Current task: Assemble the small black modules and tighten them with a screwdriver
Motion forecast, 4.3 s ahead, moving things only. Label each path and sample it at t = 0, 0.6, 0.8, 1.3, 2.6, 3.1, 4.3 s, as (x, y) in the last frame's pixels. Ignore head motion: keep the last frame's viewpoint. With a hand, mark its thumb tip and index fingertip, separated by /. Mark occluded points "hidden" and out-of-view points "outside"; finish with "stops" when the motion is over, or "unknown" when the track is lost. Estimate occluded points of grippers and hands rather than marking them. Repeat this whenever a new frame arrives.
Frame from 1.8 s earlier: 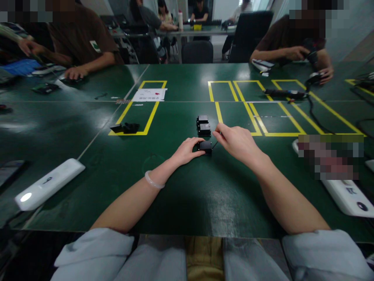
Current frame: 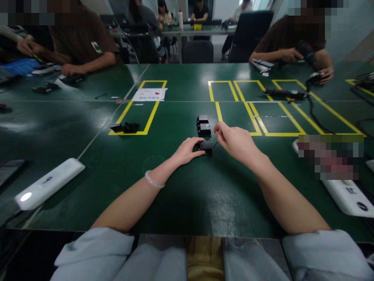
thin screwdriver: (220, 138) (220, 137) (219, 134) stops
right hand: (217, 133)/(217, 132) (214, 131)/(218, 131) (213, 129)/(217, 129) (209, 123)/(212, 126) (215, 126)/(220, 125) (214, 127)/(216, 127) (215, 127)/(214, 125)

